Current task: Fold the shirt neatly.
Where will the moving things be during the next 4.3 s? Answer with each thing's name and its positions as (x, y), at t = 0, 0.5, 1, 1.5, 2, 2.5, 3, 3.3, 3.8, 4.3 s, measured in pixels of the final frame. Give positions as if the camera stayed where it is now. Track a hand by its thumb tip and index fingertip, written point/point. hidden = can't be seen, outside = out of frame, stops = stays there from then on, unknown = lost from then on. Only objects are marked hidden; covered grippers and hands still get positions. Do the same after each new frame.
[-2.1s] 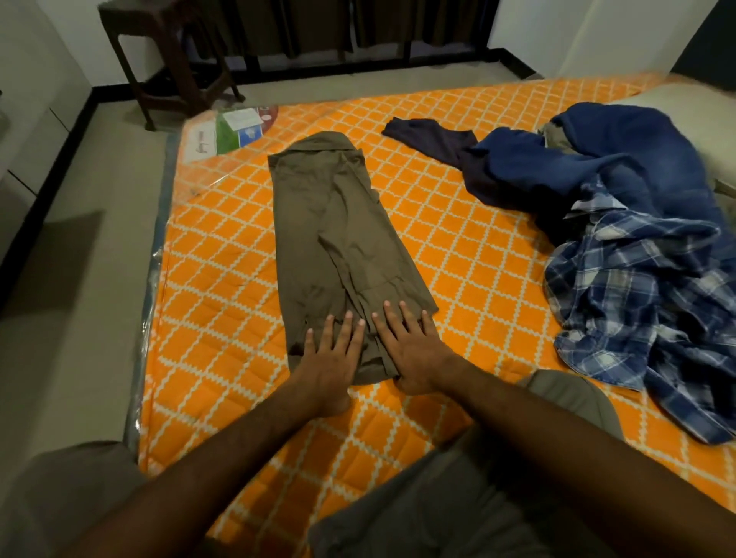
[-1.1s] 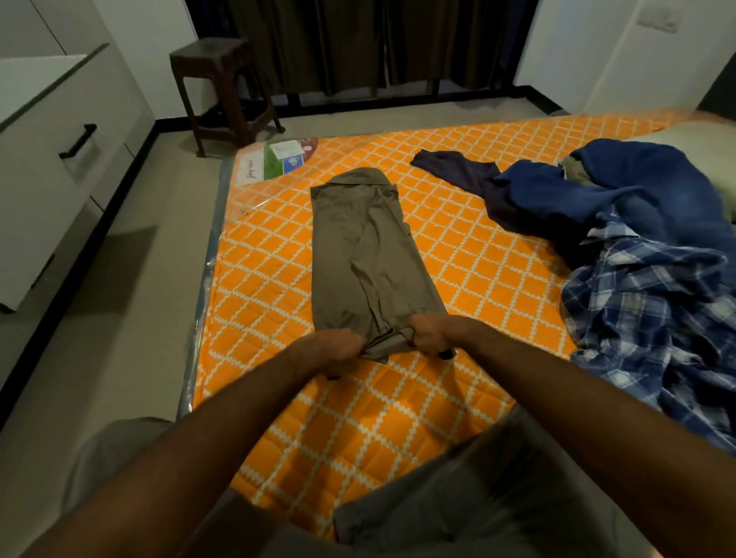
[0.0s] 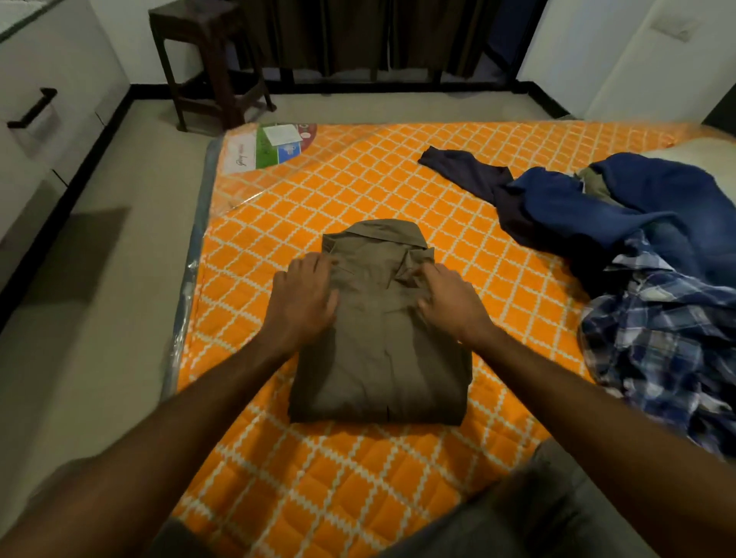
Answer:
olive green collared shirt: (379, 328) (378, 318) (382, 314) (392, 341) (380, 310) (377, 316) (327, 276) (354, 332) (355, 337) (362, 331)
left hand: (335, 293)/(327, 266) (364, 379)/(365, 342) (344, 394)/(366, 345) (342, 368)/(346, 358) (343, 295)/(312, 260) (355, 311)/(329, 305) (388, 237)/(372, 225) (410, 328)/(399, 320) (293, 380)/(278, 361) (283, 375)/(285, 358)
right hand: (420, 301)/(422, 280) (394, 387)/(405, 341) (399, 405)/(392, 346) (454, 370)/(435, 364) (374, 309)/(380, 277) (368, 321)/(378, 287) (398, 210)/(347, 239) (432, 293)/(393, 315) (404, 347)/(428, 320) (289, 368)/(266, 345)

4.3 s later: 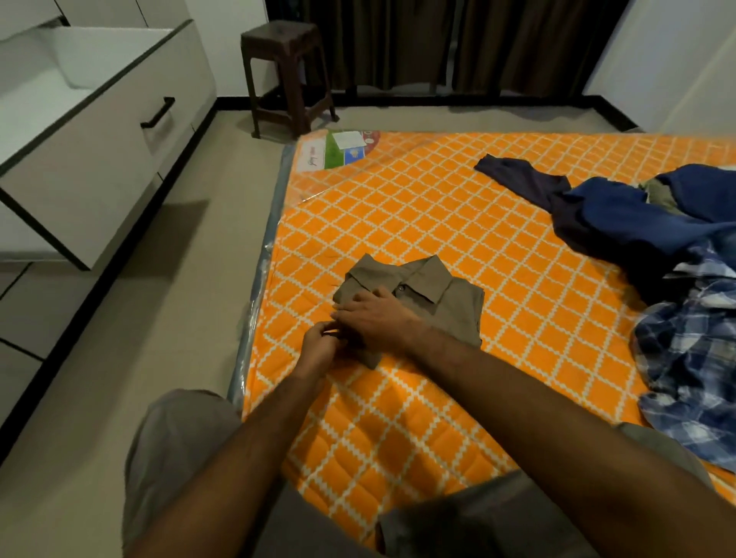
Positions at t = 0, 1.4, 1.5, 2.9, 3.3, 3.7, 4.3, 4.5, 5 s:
olive green collared shirt: (414, 308) (400, 312) (402, 311) (412, 302) (402, 310) (406, 309) (406, 315) (407, 316) (388, 238)
left hand: (341, 341)/(344, 328) (344, 329)/(344, 323) (346, 331)/(345, 324) (336, 327)/(341, 314) (358, 329)/(350, 324) (365, 317)/(366, 290) (386, 325)/(361, 285) (372, 304)/(339, 297) (355, 218)/(354, 223)
right hand: (349, 332)/(330, 311) (438, 312)/(440, 297) (451, 317)/(456, 300) (350, 316)/(334, 298) (420, 319)/(444, 286) (417, 320)/(439, 285) (413, 324)/(425, 294) (443, 310)/(483, 305) (423, 222)/(425, 220)

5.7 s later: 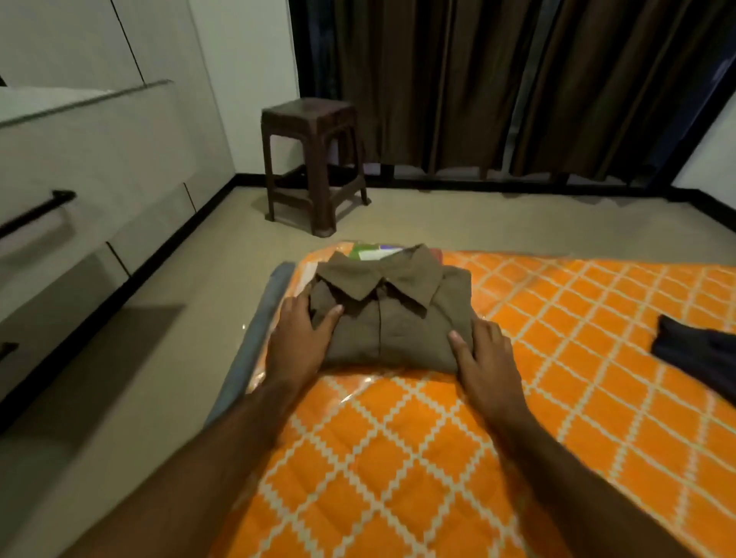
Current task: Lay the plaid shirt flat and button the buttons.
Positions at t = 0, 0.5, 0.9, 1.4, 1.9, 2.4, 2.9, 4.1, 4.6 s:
left hand: (340, 304)/(311, 287) (388, 475)/(354, 421) outside unknown
right hand: (453, 335)/(461, 319) (520, 525)/(521, 448) outside unknown

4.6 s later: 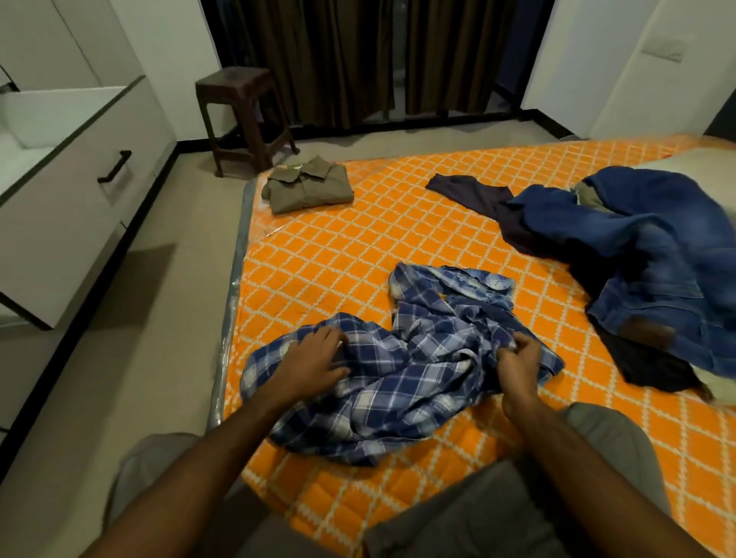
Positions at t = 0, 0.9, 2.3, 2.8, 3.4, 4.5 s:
blue plaid shirt: (397, 368) (397, 366) (457, 297) (482, 112) outside outside
left hand: (348, 368)/(345, 344) (382, 315)/(384, 304) (465, 164)/(476, 148) outside outside outside
right hand: (499, 352)/(505, 338) (512, 326)/(521, 343) (561, 244)/(571, 229) outside outside outside

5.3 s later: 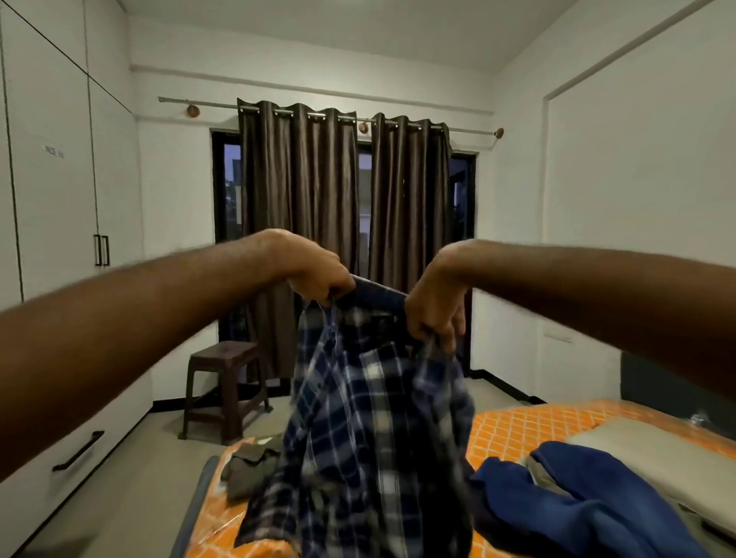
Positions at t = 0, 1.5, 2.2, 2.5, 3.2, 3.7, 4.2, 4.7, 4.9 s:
blue plaid shirt: (374, 426) (356, 449) (354, 454) (381, 462) outside outside outside outside outside
left hand: (327, 300)/(334, 297) (342, 323)/(330, 320) (313, 281)/(321, 283) (302, 265)/(312, 273) (302, 511)/(318, 487) (305, 424)/(299, 418) outside outside outside
right hand: (452, 341)/(443, 344) (399, 298)/(408, 300) (400, 258)/(396, 268) (430, 272)/(414, 287) (415, 445)/(420, 447) (402, 408)/(406, 399) outside outside outside

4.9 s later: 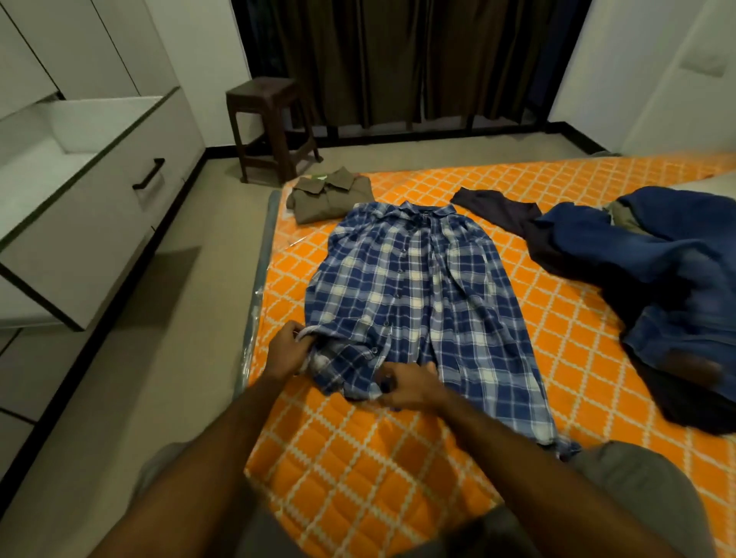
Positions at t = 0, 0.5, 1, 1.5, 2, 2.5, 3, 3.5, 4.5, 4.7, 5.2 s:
blue plaid shirt: (421, 308) (424, 315) (408, 310) (412, 308) (413, 306) (408, 313) (410, 310) (415, 320) stops
left hand: (312, 336)/(306, 342) (331, 313)/(328, 314) (326, 353)/(332, 335) (375, 389)/(367, 355) (311, 326)/(317, 316) (283, 361)/(300, 352) (283, 355)/(297, 347) (318, 411)/(333, 384) (418, 440)/(400, 434) (450, 408)/(452, 403) (500, 380)/(476, 389)
right hand: (375, 397)/(384, 389) (344, 347)/(345, 355) (437, 307)/(435, 303) (458, 316)/(451, 312) (459, 334)/(457, 330) (412, 404)/(423, 389) (468, 388)/(463, 391) (423, 422)/(430, 411) (478, 396)/(477, 383) (494, 396)/(531, 374) (536, 385)/(545, 391)

